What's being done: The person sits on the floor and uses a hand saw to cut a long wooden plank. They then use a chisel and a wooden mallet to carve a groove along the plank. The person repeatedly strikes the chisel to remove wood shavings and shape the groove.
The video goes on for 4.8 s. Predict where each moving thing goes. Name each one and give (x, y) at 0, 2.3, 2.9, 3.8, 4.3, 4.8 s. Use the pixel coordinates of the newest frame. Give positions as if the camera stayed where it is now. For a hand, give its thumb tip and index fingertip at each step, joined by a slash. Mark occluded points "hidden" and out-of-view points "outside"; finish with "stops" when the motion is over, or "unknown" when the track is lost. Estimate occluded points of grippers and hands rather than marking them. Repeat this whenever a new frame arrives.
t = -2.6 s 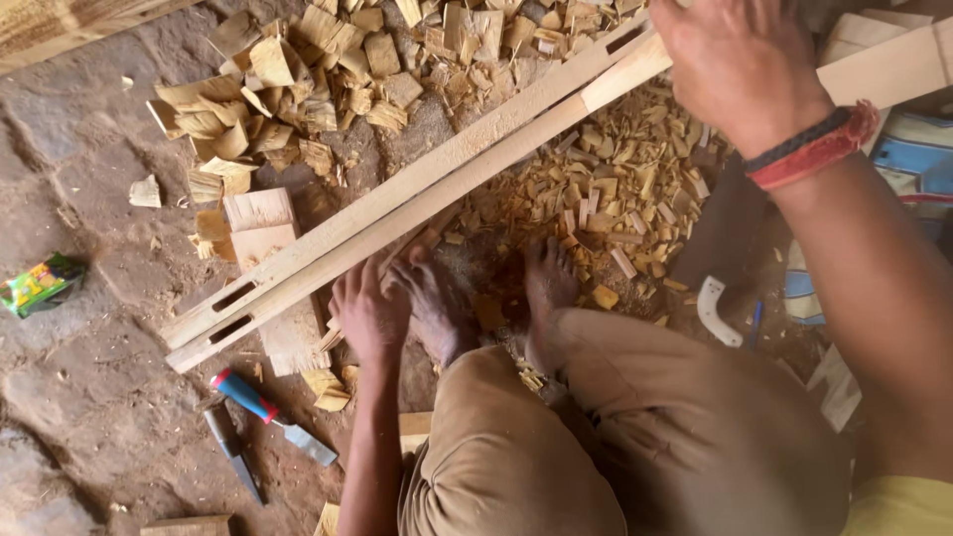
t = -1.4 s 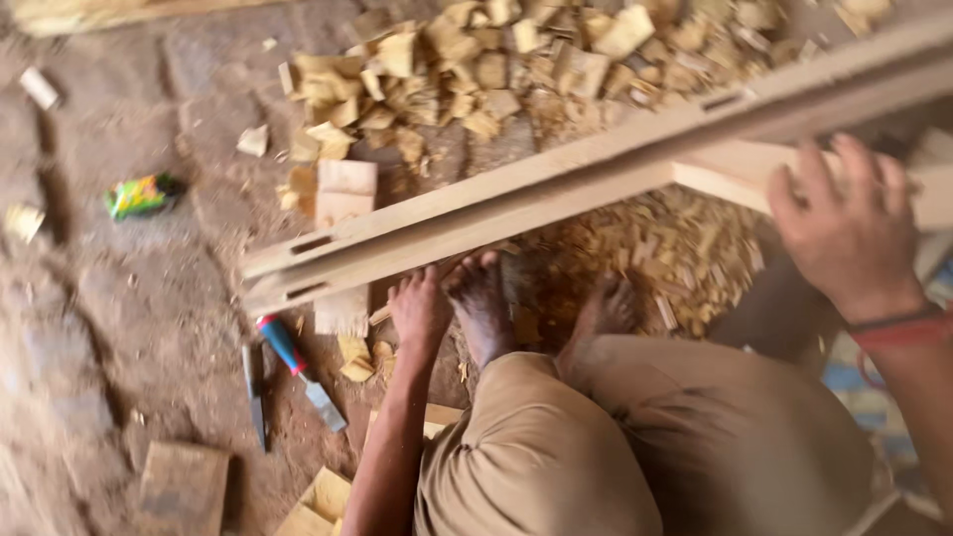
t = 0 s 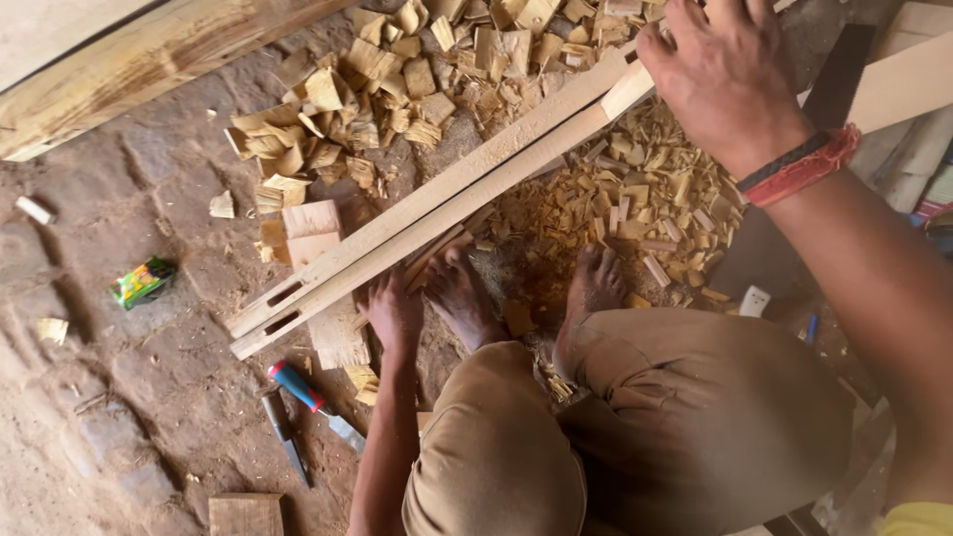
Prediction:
wooden-handled chisel: (286, 435) (231, 445) (344, 264) (483, 208) (493, 207) (505, 227)
steel-headed adze: hidden hidden (748, 273) (770, 320) (781, 267) (773, 259)
small flat wooden offcut: (424, 262) (386, 301) stops
left hand: (413, 276)/(401, 265) (201, 413)/(189, 433) (362, 252)/(373, 259) (508, 220)/(496, 199) (536, 226)/(516, 214) (541, 255)/(531, 233)
right hand: (664, 54)/(665, 42) (584, 265)/(608, 259) (716, 309)/(732, 303) (707, 246)/(726, 235) (709, 209)/(721, 201) (686, 196)/(704, 186)

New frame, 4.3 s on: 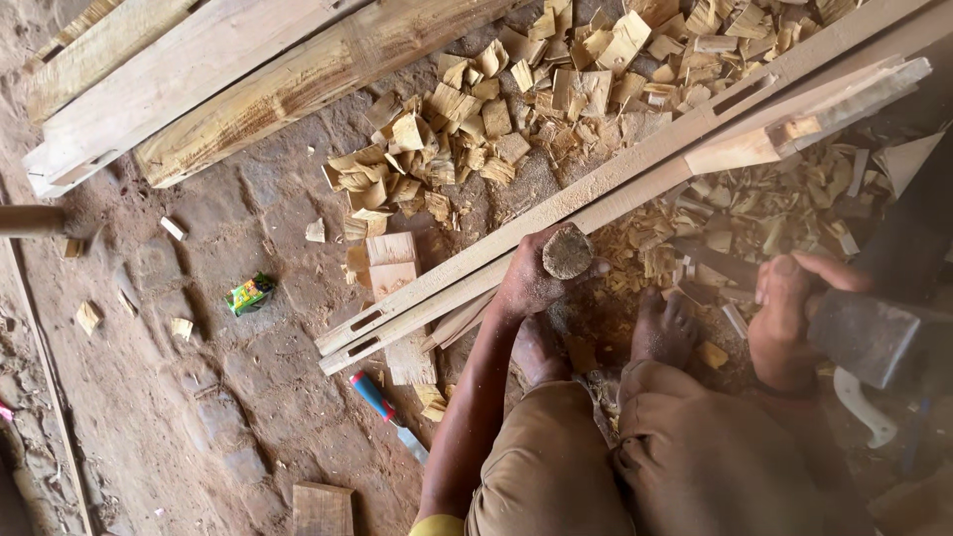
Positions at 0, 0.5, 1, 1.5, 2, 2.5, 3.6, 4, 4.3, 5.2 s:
wooden-handled chisel: (563, 256) (573, 275) (580, 281) (548, 268) (553, 260) (559, 264) (571, 266) (559, 266) (554, 261) (562, 262)
steel-headed adze: (867, 337) (857, 329) (838, 362) (652, 282) (889, 359) (900, 400) (892, 415) (700, 277) (868, 370) (898, 440)
left hand: (604, 272)/(584, 257) (607, 300)/(598, 276) (597, 314)/(607, 257) (567, 301)/(581, 240) (587, 279)/(584, 260) (586, 283)/(584, 251) (586, 292)/(593, 252) (563, 290)/(584, 246) (576, 286)/(570, 238) (584, 286)/(584, 248)
right hand: (788, 268)/(803, 260) (763, 255)/(783, 246) (707, 284)/(718, 266) (655, 301)/(663, 269) (691, 296)/(704, 286) (707, 314)/(749, 309) (698, 323)/(719, 347) (655, 313)/(667, 279) (682, 319)/(690, 302) (700, 322)/(727, 356)

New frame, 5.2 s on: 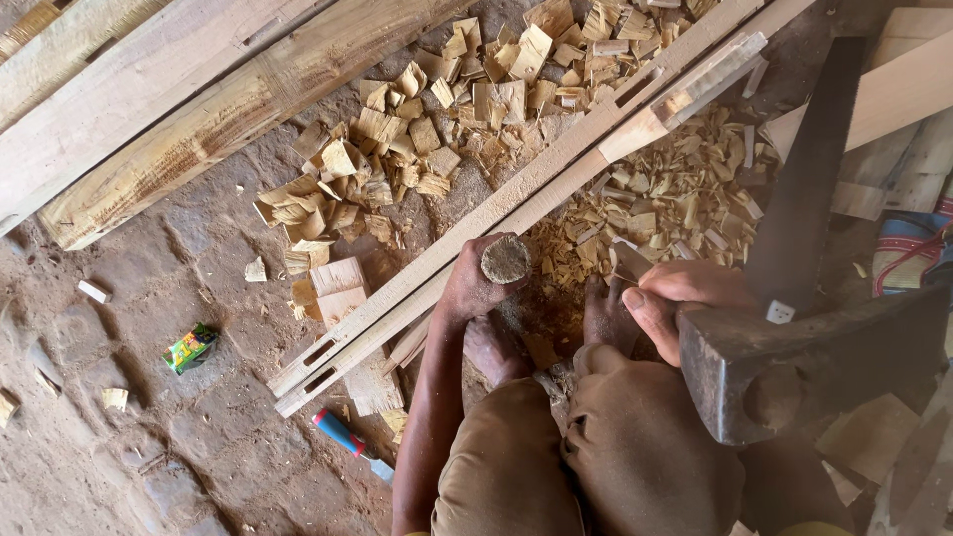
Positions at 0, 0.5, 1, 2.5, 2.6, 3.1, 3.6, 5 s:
wooden-handled chisel: (503, 262) (507, 265) (501, 257) (500, 254) (502, 256) (506, 266) (481, 275) hidden
steel-headed adze: (804, 365) (603, 243) (789, 337) (805, 313) (805, 315) (645, 246) (600, 264) (599, 281)
left hand: (527, 282)/(522, 246) (533, 290)/(533, 249) (525, 275)/(518, 239) (523, 277)/(514, 245) (526, 277)/(520, 247) (529, 296)/(526, 247) (511, 305)/(504, 258) (509, 301)/(499, 259)
right hand: (629, 293)/(657, 320) (590, 279)/(602, 263) (618, 275)/(634, 289) (650, 284)/(659, 279) (643, 284)/(651, 280) (598, 273)/(602, 257) (573, 288)/(585, 275) (551, 305)/(553, 300)

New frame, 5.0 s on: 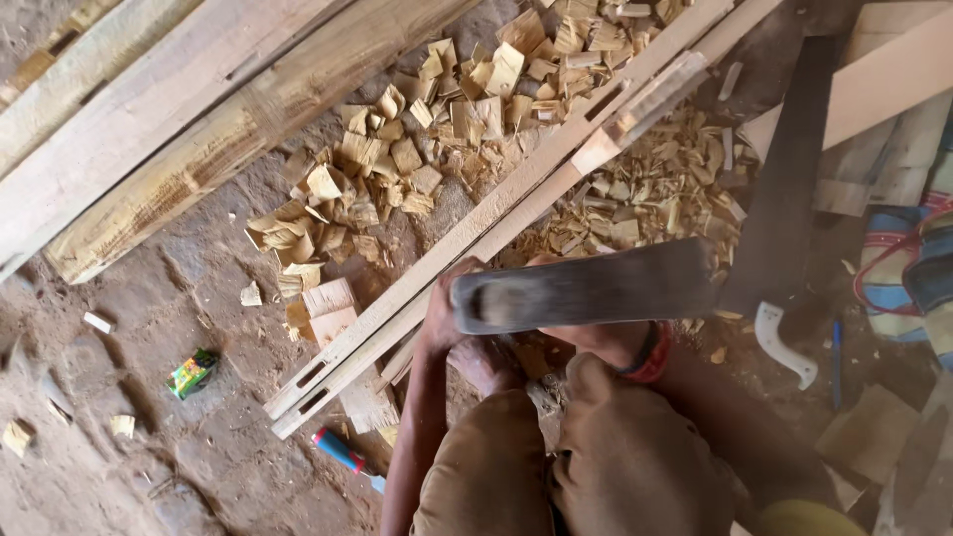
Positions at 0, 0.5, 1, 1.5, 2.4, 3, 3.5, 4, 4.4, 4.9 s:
wooden-handled chisel: hidden (450, 271) (482, 280) (487, 279) (487, 263) (502, 253) (506, 257) (517, 260) (494, 267) (492, 285)
steel-headed adze: (581, 290) (649, 321) (700, 306) (705, 315) (714, 295) (730, 280) (735, 281) (739, 280) (604, 265) (582, 268)
left hand: (498, 313)/(486, 271) (466, 269)/(464, 270) (508, 297)/(509, 274) (505, 301)/(508, 264) (512, 280)/(505, 246) (521, 277)/(518, 239) (523, 278)/(522, 239) (531, 282)/(527, 233) (504, 294)/(510, 250) (506, 301)/(505, 259)
right hand: (534, 317)/(536, 311) (560, 333)/(548, 322) (563, 267)/(581, 266) (584, 268)/(596, 267) (601, 254)/(608, 257) (619, 246)/(622, 246) (622, 248)/(620, 247) (610, 259)/(614, 256) (567, 285)/(579, 281) (569, 272)/(576, 265)

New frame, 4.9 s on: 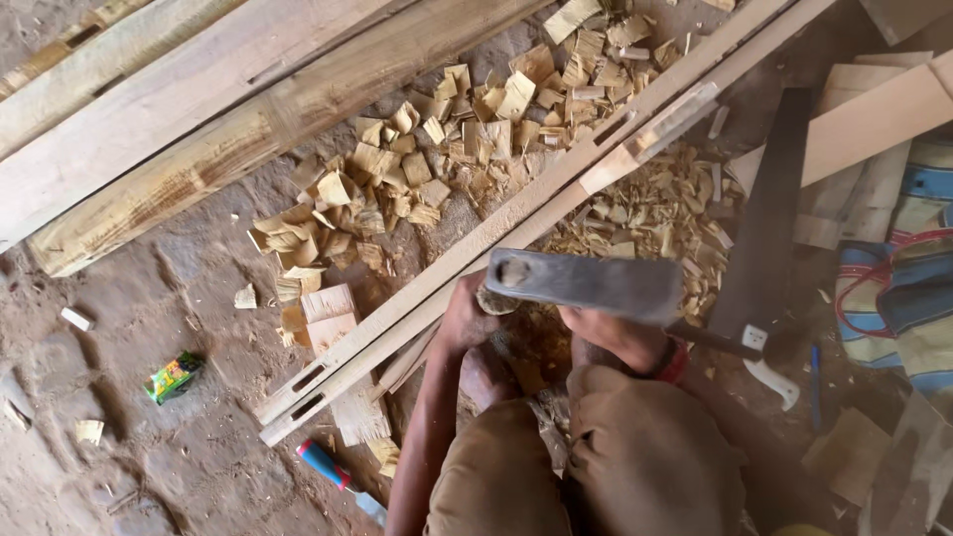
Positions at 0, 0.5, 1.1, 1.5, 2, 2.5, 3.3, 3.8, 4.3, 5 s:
wooden-handled chisel: (496, 298) (482, 290) (479, 299) (466, 296) (464, 309) (465, 316) (466, 311) (415, 305) (421, 308) (382, 411)
steel-headed adze: (584, 284) (732, 292) (576, 283) (684, 301) (562, 300) (668, 325) (659, 328) (592, 303) (606, 298) (670, 235)
small flat wooden offcut: (405, 363) (405, 363) (405, 363) (405, 363) (405, 363) (405, 363) (405, 363) (405, 363) (405, 363) (432, 326)
left hand: (508, 313)/(509, 273) (506, 301)/(500, 283) (491, 291)/(494, 287) (493, 304)/(485, 285) (473, 309)/(474, 304) (493, 325)/(491, 299) (483, 316)/(481, 291) (451, 296)/(450, 294) (449, 303)/(445, 289) (426, 350)/(421, 360)
right hand: (571, 288)/(578, 281) (593, 285)/(604, 298) (554, 297)/(565, 289) (593, 315)/(600, 304) (544, 308)/(550, 292) (575, 324)/(576, 304) (586, 328)/(587, 309) (562, 328)/(564, 298) (561, 318)/(566, 292) (585, 220)/(583, 228)

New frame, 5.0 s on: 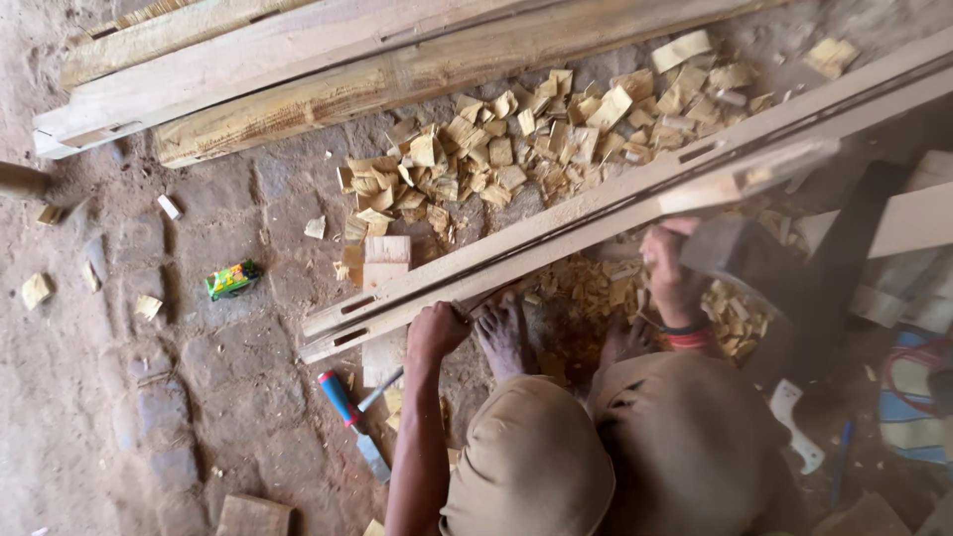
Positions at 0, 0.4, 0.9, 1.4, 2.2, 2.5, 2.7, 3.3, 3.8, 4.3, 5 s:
wooden-handled chisel: (405, 369) (414, 360) (406, 355) (432, 376) (413, 375) (419, 370) (431, 347) (421, 373) (465, 288) (503, 282) (411, 314)
steel-headed adze: (737, 261) (732, 234) (696, 171) (708, 196) (701, 198) (702, 197) (700, 197) (702, 193) (707, 220) (709, 277) (666, 212)
long mortised plank with fitted crosspiece: (628, 217) (628, 217) (597, 218) (601, 222) (595, 225) (594, 224) (594, 225) (603, 220) (606, 221) (635, 215) (606, 219)
small flat wooden offcut: (474, 302) (475, 302) (488, 295) (507, 313) (501, 314) (500, 302) (499, 302) (497, 303) (505, 248) stops
left hand: (461, 324)/(453, 333) (462, 307)/(456, 323) (453, 313)/(451, 299) (498, 358)/(471, 309) (466, 338)/(464, 316) (464, 320)/(471, 322) (469, 314)/(469, 305) (460, 321)/(457, 310) (482, 270)/(480, 258) (547, 275)/(537, 262) (476, 275)/(453, 258)
right hand: (656, 229)/(651, 236) (645, 205)/(645, 206) (611, 164)/(614, 162) (612, 184)/(620, 181) (608, 187)/(614, 186) (610, 187)/(615, 191) (610, 186)/(613, 187) (614, 184)/(616, 180) (609, 203)/(616, 207) (611, 239)/(606, 234) (572, 202)/(578, 191)

